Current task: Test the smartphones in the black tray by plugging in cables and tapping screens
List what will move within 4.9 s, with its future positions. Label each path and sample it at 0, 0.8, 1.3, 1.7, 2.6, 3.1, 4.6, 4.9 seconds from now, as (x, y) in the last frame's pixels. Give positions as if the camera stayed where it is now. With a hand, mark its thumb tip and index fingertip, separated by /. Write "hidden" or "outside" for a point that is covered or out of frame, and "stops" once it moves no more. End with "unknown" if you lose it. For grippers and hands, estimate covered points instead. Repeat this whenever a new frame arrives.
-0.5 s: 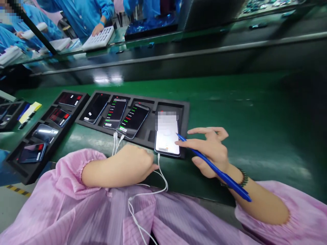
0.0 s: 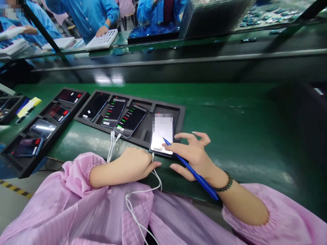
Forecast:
blue pen: (191, 169) (188, 165) (186, 162) (185, 160) (180, 152) (183, 151) (173, 156) (210, 140)
white cables: (135, 193) (134, 184) (134, 185) (133, 189) (123, 175) (138, 177) (117, 161) (115, 163)
black foam phone tray: (130, 120) (130, 120) (130, 120) (130, 120) (130, 120) (130, 120) (131, 125) (140, 124)
smartphone with test screen: (162, 134) (162, 134) (162, 134) (163, 136) (161, 130) (161, 130) (155, 131) (170, 129)
left hand: (158, 163)/(145, 165) (155, 156)/(148, 161) (155, 157)/(147, 162) (153, 162)/(145, 170) (110, 135)/(105, 145) (120, 138)/(117, 140) (81, 119)/(77, 123) (75, 126)/(78, 132)
right hand: (169, 160)/(161, 148) (169, 152)/(167, 149) (165, 150)/(167, 149) (165, 151)/(165, 147) (163, 136)/(169, 135) (166, 136)/(171, 135) (159, 143)/(162, 139) (187, 122)/(200, 124)

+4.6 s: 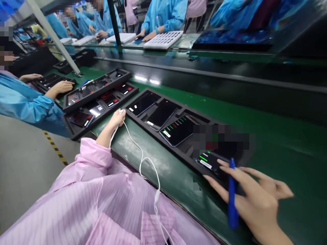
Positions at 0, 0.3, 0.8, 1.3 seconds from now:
blue pen: (232, 193) (306, 202) outside outside
black foam phone tray: (179, 135) (192, 139) (211, 144) (229, 150)
smartphone with test screen: (220, 155) (247, 162) (275, 165) (300, 168)
left hand: (127, 109)/(123, 112) (122, 114)/(123, 120) (122, 123)/(125, 125) (118, 119)/(125, 122)
right hand: (213, 169)/(221, 167) (269, 163)/(287, 173) unknown

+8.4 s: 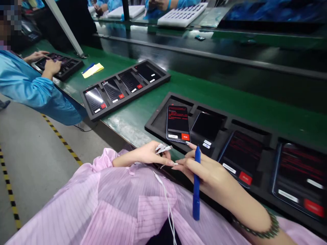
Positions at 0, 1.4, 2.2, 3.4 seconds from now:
blue pen: (197, 182) (192, 110) (188, 115) (210, 191)
white cables: (158, 174) (156, 181) (152, 180) (157, 161)
left hand: (178, 170)/(168, 165) (168, 144)/(164, 151) (162, 135)/(158, 142) (102, 112)/(103, 116)
right hand: (179, 165)/(182, 173) (180, 105)/(188, 106) (177, 109)/(187, 109) (180, 178)/(169, 176)

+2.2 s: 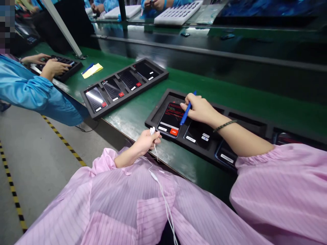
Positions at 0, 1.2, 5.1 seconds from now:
blue pen: (188, 110) (209, 176) (176, 127)
white cables: (154, 174) (158, 155) (149, 150)
left hand: (163, 130)/(159, 137) (104, 109)/(104, 114) (89, 109)/(92, 104)
right hand: (176, 104)/(186, 104) (181, 167)/(170, 165) (163, 127)/(146, 120)

